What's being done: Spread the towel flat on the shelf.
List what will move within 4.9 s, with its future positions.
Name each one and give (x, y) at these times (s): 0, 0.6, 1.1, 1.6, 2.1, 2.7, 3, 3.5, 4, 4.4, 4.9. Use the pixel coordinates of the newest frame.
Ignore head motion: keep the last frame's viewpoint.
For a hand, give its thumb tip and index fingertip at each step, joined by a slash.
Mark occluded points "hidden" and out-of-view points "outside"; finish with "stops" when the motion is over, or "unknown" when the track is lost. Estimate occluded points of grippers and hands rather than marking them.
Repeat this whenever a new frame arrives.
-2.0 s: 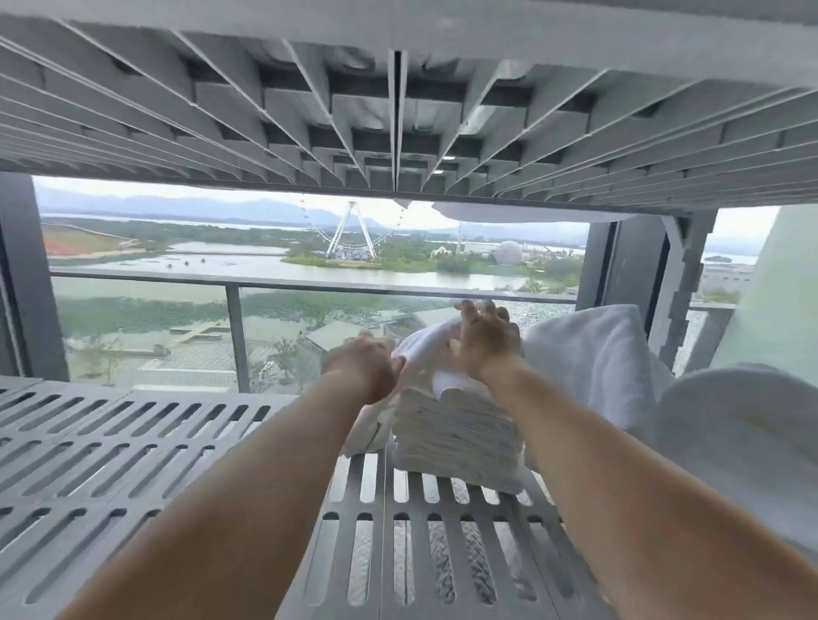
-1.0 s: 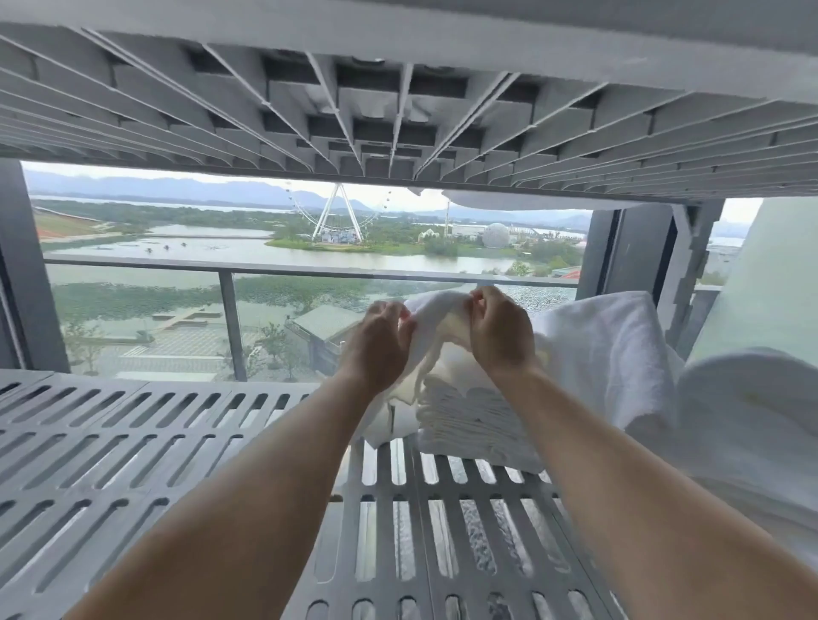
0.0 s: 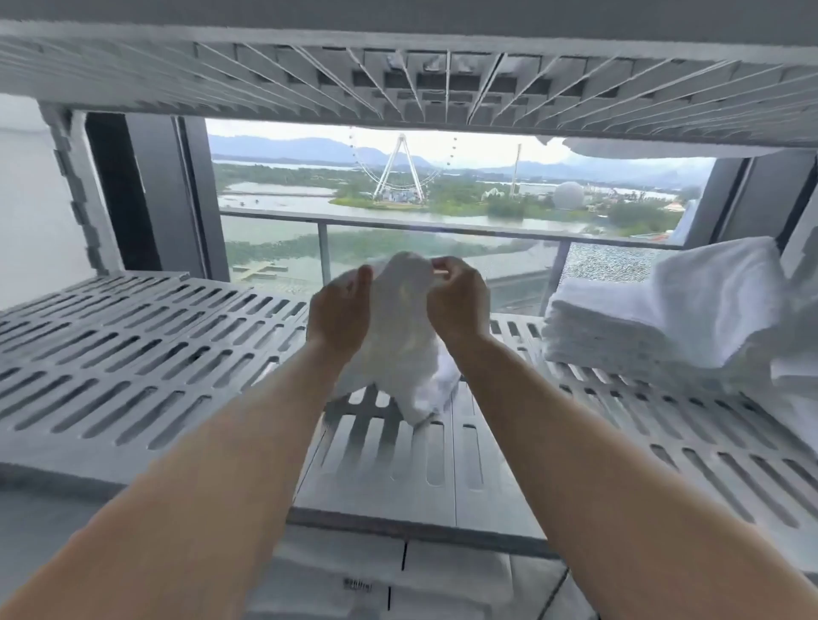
white towel with yellowish stain: (399, 335) (391, 300) stops
white towel with faint stain: (792, 345) (792, 345) (792, 345) (792, 345) outside outside outside (782, 289) (611, 317) (526, 362) (559, 347)
left hand: (360, 265)/(371, 284) (555, 342)/(555, 334) (610, 309)/(600, 281) (728, 309)/(712, 281) outside/(812, 295) outside/(817, 292) outside (707, 211)/(697, 222) (544, 216)/(541, 227) (520, 243)/(520, 231) (625, 278)/(613, 273)
right hand: (439, 277)/(426, 266) (596, 371)/(585, 350) (669, 305)/(671, 296) (806, 273)/(806, 262) outside outside outside outside (659, 198)/(652, 229) (570, 288)/(559, 307) (691, 296)/(671, 294)

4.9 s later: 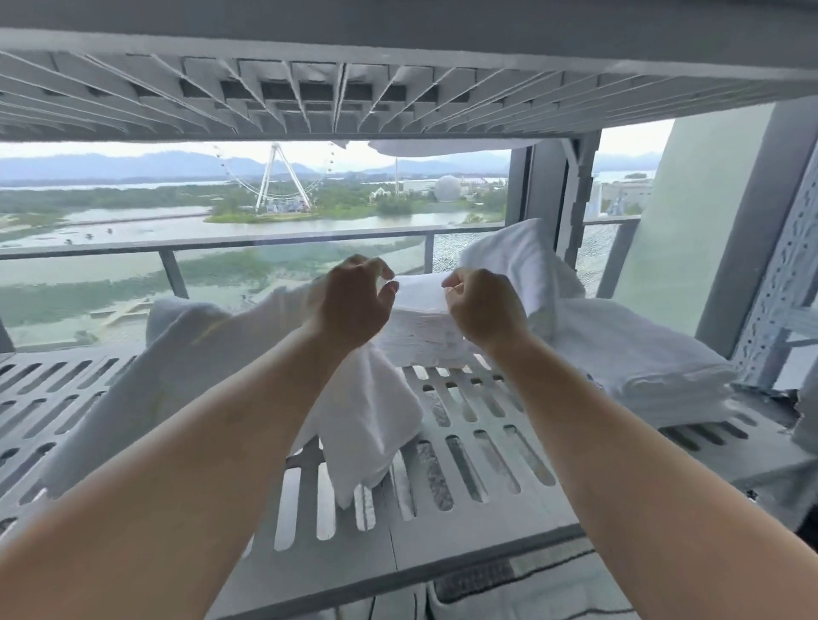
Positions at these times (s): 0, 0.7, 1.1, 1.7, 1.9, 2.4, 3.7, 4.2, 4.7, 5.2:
white towel with yellowish stain: (151, 377) (151, 377) (151, 377) (151, 377) (151, 377) (151, 377) (151, 377) (151, 377) (177, 404) (215, 382)
white towel with faint stain: (339, 390) (339, 390) (339, 390) (339, 390) (339, 390) (339, 390) (339, 390) (339, 390) (281, 405) (390, 373)
white towel with small brown spot: (521, 271) (521, 271) (527, 271) (486, 269) (464, 252) (450, 293) (499, 378) stops
left hand: (393, 280)/(388, 276) (537, 270)/(511, 254) (537, 274)/(522, 271) (472, 235)/(462, 231) (435, 230)/(424, 225) (377, 244)/(373, 245) (362, 347)/(347, 368) (167, 334)/(167, 310) (148, 380)/(142, 356) (172, 360)/(170, 368)
right hand: (457, 287)/(446, 286) (568, 240)/(560, 239) (565, 245)/(542, 213) (523, 211)/(525, 204) (488, 186)/(499, 184) (460, 200)/(475, 217) (464, 291)/(457, 287) (278, 309)/(281, 292) (192, 386)/(225, 358) (372, 283)/(399, 297)

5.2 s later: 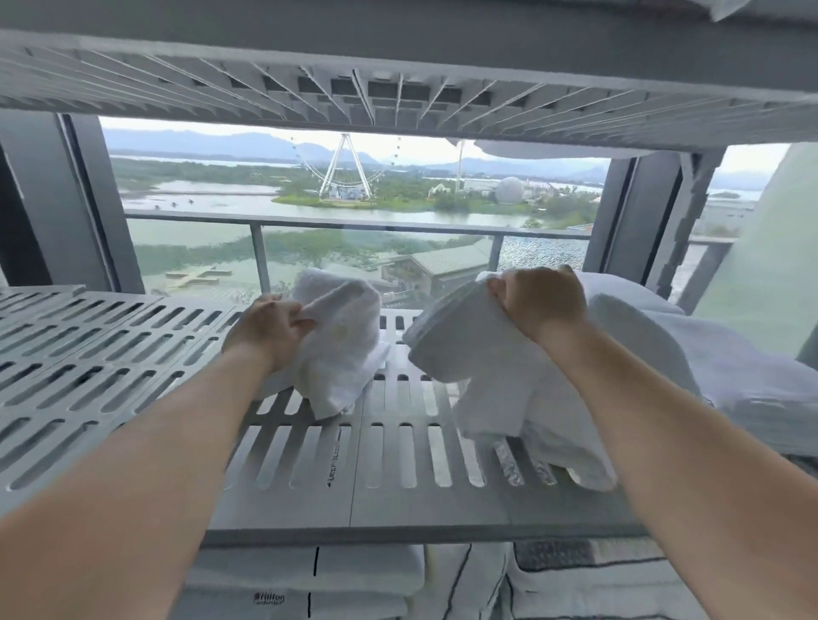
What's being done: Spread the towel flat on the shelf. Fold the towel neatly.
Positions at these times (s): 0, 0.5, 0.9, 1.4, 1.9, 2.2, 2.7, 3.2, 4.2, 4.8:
white towel with yellowish stain: (332, 343) (338, 341) (330, 343) (317, 347) (306, 342) (301, 341) (245, 334) (275, 446) (269, 453) (266, 434)
left hand: (313, 317)/(307, 324) (316, 302)/(309, 312) (301, 305)/(294, 321) (276, 303)/(267, 318) (260, 291)/(258, 306) (246, 292)/(244, 304) (156, 264)/(134, 292) (217, 346)/(212, 342) (200, 397)/(205, 385) (147, 285)/(149, 294)
right hand: (494, 273)/(512, 289) (444, 316)/(460, 319) (369, 324)/(388, 291) (338, 334)/(347, 334) (321, 333)/(329, 332) (341, 351)/(331, 342) (321, 251)/(330, 262) (311, 348)/(332, 331) (335, 395)/(328, 375) (401, 317)/(401, 329)

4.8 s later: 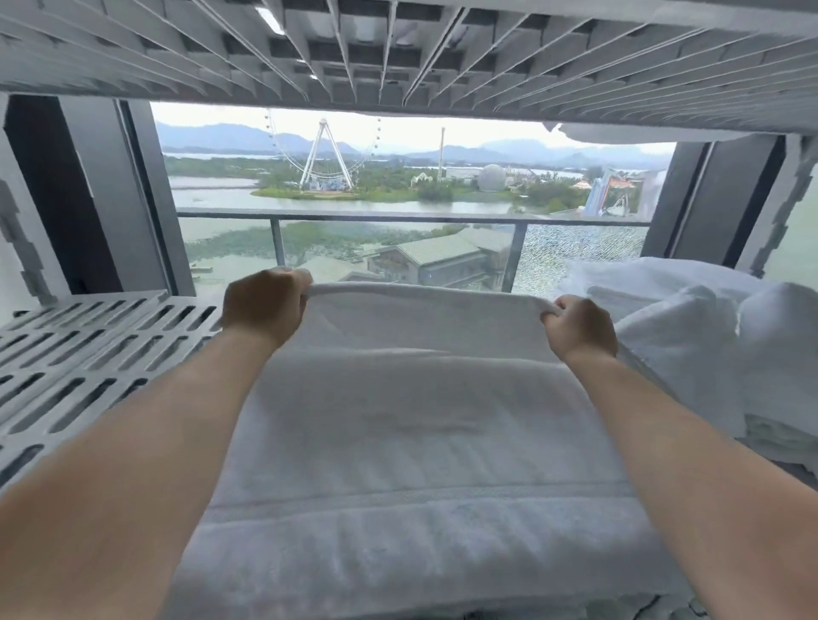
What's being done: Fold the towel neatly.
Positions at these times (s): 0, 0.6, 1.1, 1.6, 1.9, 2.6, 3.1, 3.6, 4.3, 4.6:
white towel with yellowish stain: (422, 441) (422, 415) (414, 425) (422, 438) (418, 445) (413, 445) (425, 437) (432, 454) (424, 461) (424, 461)
left hand: (296, 289)/(297, 298) (288, 274)/(295, 277) (401, 333)/(393, 327) (386, 334)/(365, 318) (401, 334)/(389, 331) (338, 340)/(324, 326) (343, 386)/(330, 364) (354, 499)/(341, 446) (334, 446)/(327, 437) (385, 366)/(377, 360)
right hand: (551, 312)/(554, 325) (526, 278)/(520, 289) (423, 330)/(413, 317) (449, 334)/(458, 317) (437, 338)/(439, 326) (440, 366)/(442, 347) (407, 434)/(406, 401) (416, 536)/(403, 473) (423, 496)/(435, 498) (451, 402)/(452, 381)

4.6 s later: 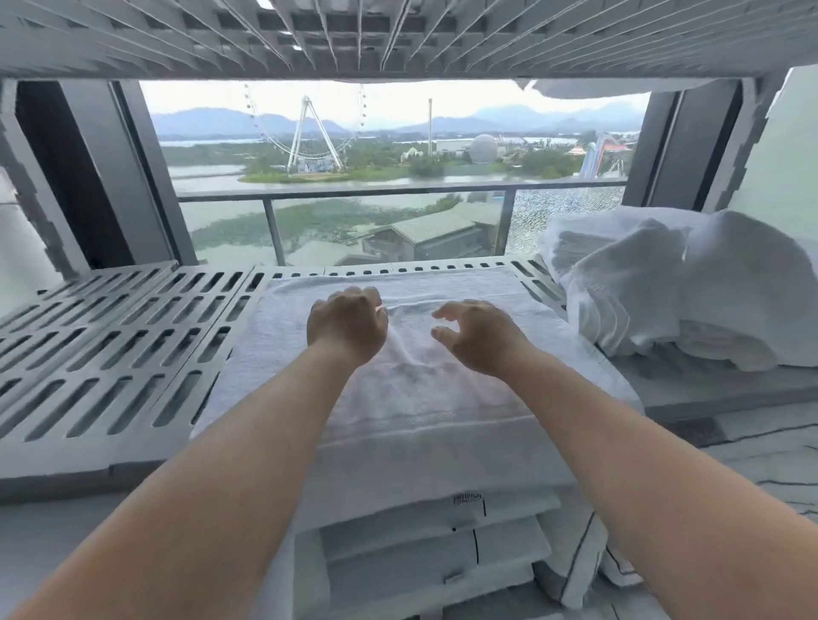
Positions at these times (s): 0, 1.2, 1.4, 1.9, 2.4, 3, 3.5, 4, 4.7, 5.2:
white towel with yellowish stain: (415, 377) (411, 371) (410, 367) (410, 354) (404, 361) (391, 384) (400, 377) (409, 379) (413, 380) (418, 379)
left hand: (378, 304)/(371, 302) (334, 278)/(339, 274) (328, 274)/(332, 276) (314, 249)/(316, 253) (310, 265)/(315, 272) (302, 271)/(303, 275) (308, 293)/(304, 292) (299, 311)/(299, 313) (271, 343)/(289, 355) (270, 352)/(289, 367)
right hand: (435, 327)/(437, 314) (465, 274)/(449, 265) (470, 270)/(450, 259) (460, 249)/(455, 252) (460, 259)/(462, 263) (473, 273)/(472, 273) (493, 285)/(488, 288) (511, 294)/(500, 297) (527, 327)/(506, 326) (540, 333)/(524, 345)

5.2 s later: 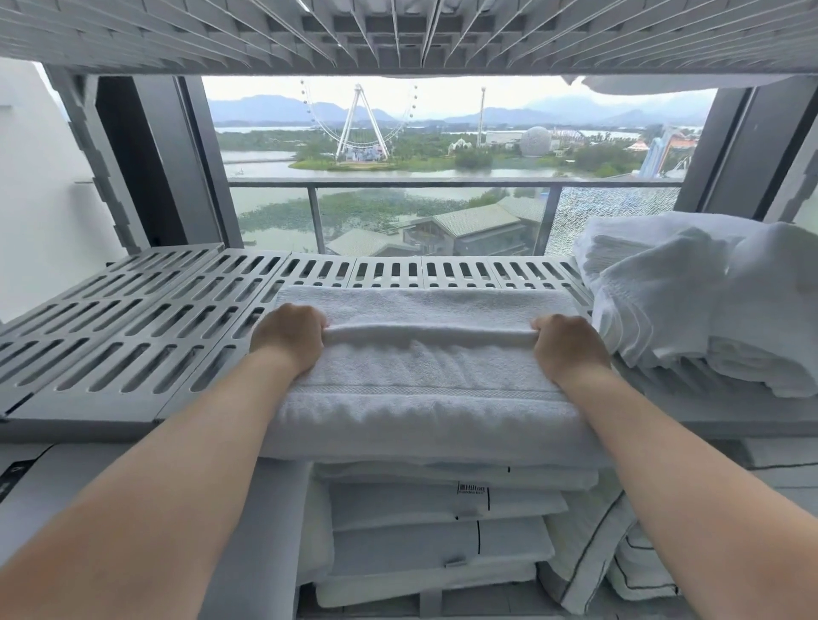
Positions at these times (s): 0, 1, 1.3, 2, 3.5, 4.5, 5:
white towel with yellowish stain: (432, 371) (423, 389) (425, 387) (418, 376) (418, 359) (396, 339) (421, 304)
left hand: (297, 333)/(313, 349) (357, 290)/(353, 290) (354, 280)/(353, 279) (410, 279)/(396, 287) (368, 416)/(385, 376) (281, 360)/(299, 367) (322, 261)/(322, 268)
right hand: (559, 336)/(543, 347) (511, 291)/(507, 294) (511, 280)/(511, 284) (442, 278)/(449, 279) (490, 428)/(480, 378) (555, 372)/(533, 369) (527, 270)/(523, 266)

